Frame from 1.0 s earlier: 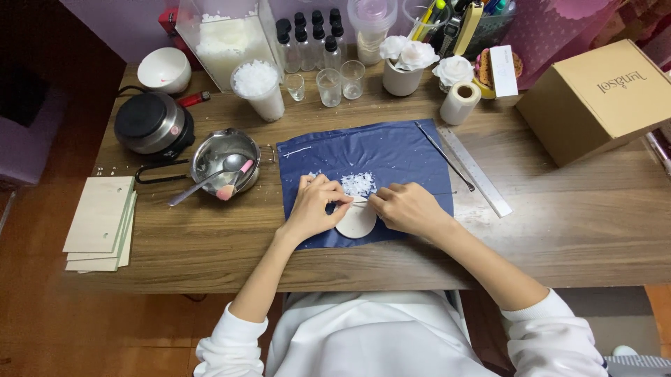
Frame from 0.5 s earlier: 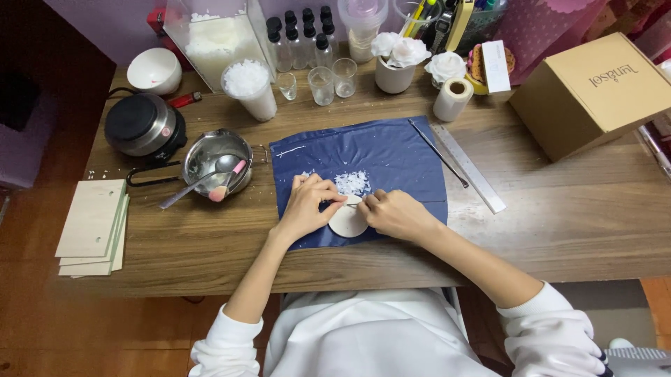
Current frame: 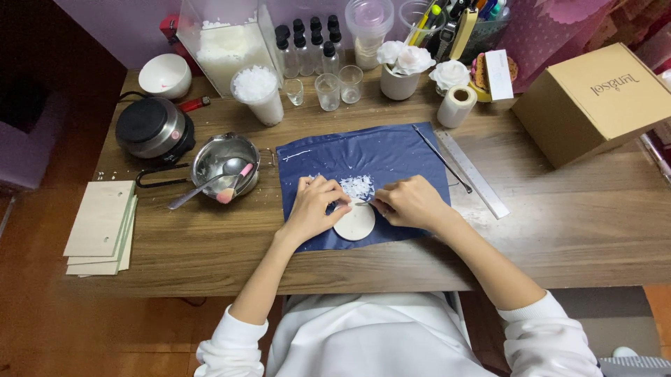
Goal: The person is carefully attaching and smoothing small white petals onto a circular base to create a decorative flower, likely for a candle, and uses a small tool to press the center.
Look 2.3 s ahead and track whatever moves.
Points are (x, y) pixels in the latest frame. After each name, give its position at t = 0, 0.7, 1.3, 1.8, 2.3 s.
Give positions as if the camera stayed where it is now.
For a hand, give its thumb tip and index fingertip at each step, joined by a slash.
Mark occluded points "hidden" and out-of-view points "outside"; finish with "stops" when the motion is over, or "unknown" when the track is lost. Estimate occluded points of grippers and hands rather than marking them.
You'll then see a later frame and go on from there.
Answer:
left hand: (348, 209)/(348, 205) (350, 208)/(345, 208) (350, 208)/(345, 209) (349, 207)/(342, 209) (353, 207)/(352, 190)
right hand: (379, 204)/(383, 202) (376, 211)/(380, 209) (373, 214)/(375, 218) (380, 203)/(384, 205) (378, 194)/(387, 198)

